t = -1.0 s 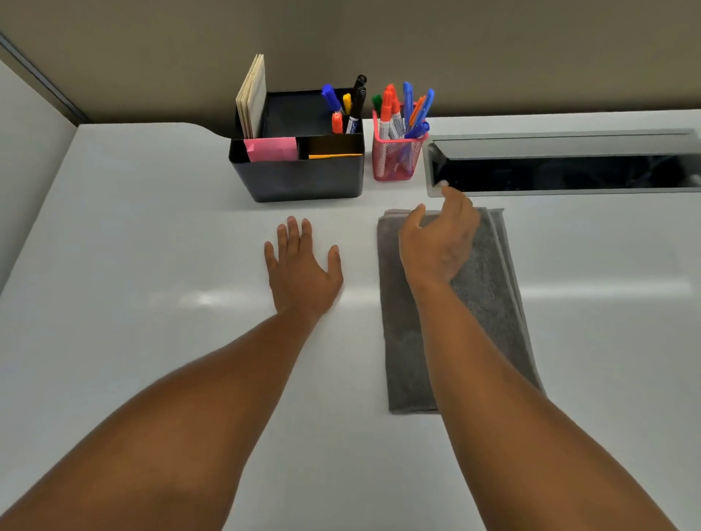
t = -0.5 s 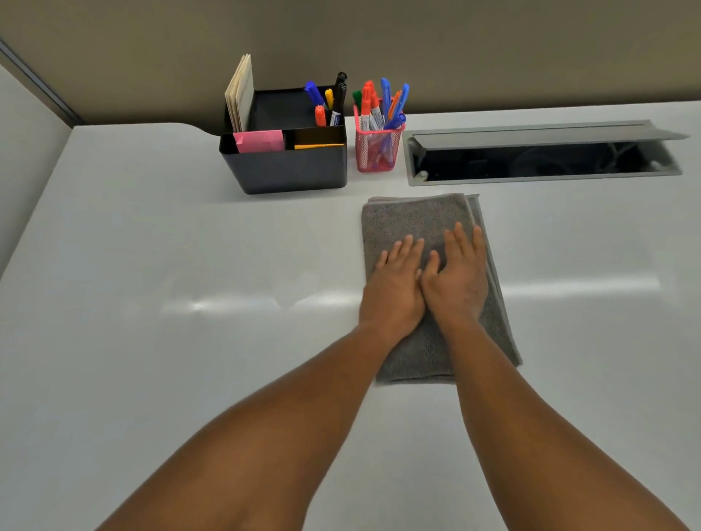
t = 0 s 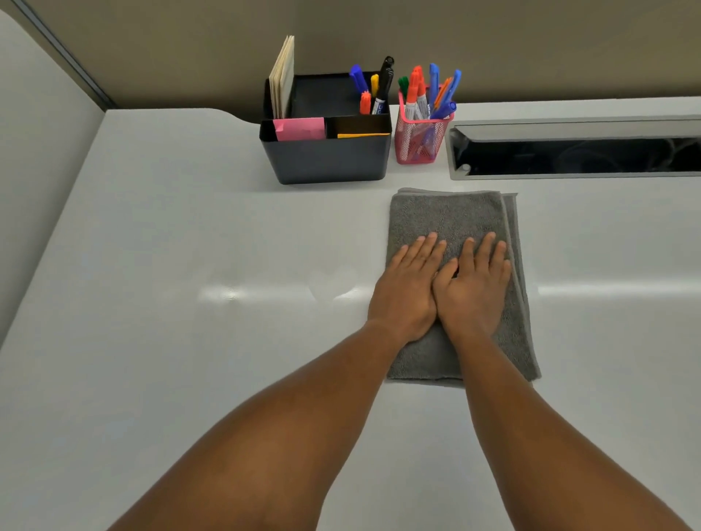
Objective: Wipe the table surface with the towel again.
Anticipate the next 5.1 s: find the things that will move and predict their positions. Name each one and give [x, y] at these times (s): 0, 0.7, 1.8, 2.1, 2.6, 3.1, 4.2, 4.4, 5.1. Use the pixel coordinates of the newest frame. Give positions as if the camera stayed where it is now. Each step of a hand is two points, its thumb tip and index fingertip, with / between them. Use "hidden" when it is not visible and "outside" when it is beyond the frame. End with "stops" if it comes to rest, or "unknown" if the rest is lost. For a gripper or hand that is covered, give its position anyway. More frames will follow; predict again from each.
gray towel: [458, 287] [274, 299] [290, 375] [370, 357] [499, 321] [588, 278] [637, 318] [610, 340] [568, 382]
left hand: [435, 274]/[439, 239] [251, 294]/[252, 259] [282, 378]/[269, 336] [363, 357]/[350, 316] [494, 317]/[485, 277] [586, 273]/[578, 238] [628, 314]/[624, 275] [599, 336]/[594, 294] [548, 367]/[547, 334]
right hand: [455, 261]/[476, 237] [267, 277]/[293, 248] [288, 357]/[294, 321] [370, 337]/[372, 305] [504, 298]/[503, 273] [597, 259]/[596, 240] [642, 304]/[648, 282] [613, 324]/[617, 300] [572, 357]/[577, 334]

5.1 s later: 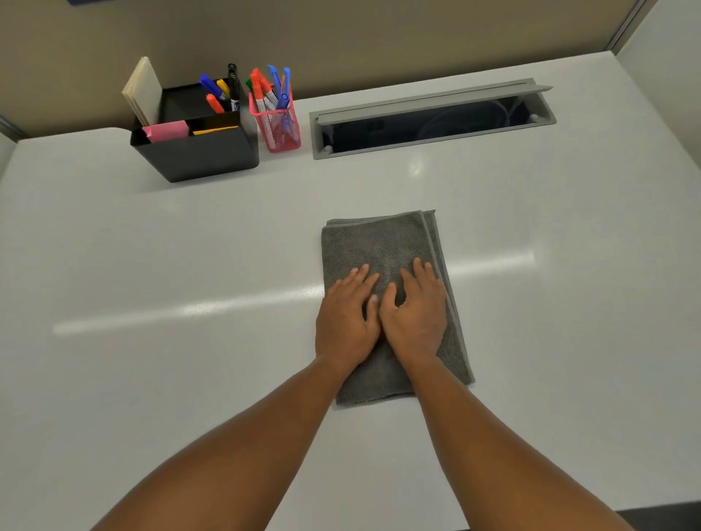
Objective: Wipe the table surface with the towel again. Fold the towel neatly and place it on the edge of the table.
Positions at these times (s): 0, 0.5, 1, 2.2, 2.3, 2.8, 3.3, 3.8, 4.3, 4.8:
gray towel: [392, 304] [385, 306] [383, 305] [365, 205] [362, 245] [356, 267] [358, 270] [357, 272] [360, 268] [379, 259]
left hand: [373, 294]/[376, 270] [337, 245]/[315, 241] [331, 244]/[339, 264] [302, 182]/[316, 185] [306, 226]/[318, 229] [300, 254]/[303, 260] [310, 257]/[300, 261] [307, 255]/[300, 261] [312, 250]/[303, 260] [342, 244]/[330, 253]
right hand: [394, 284]/[405, 267] [413, 254]/[437, 246] [418, 255]/[427, 250] [417, 159]/[414, 173] [405, 194]/[405, 218] [406, 232]/[404, 239] [400, 245]/[415, 235] [397, 256]/[412, 252] [406, 248]/[417, 248] [430, 238]/[437, 233]

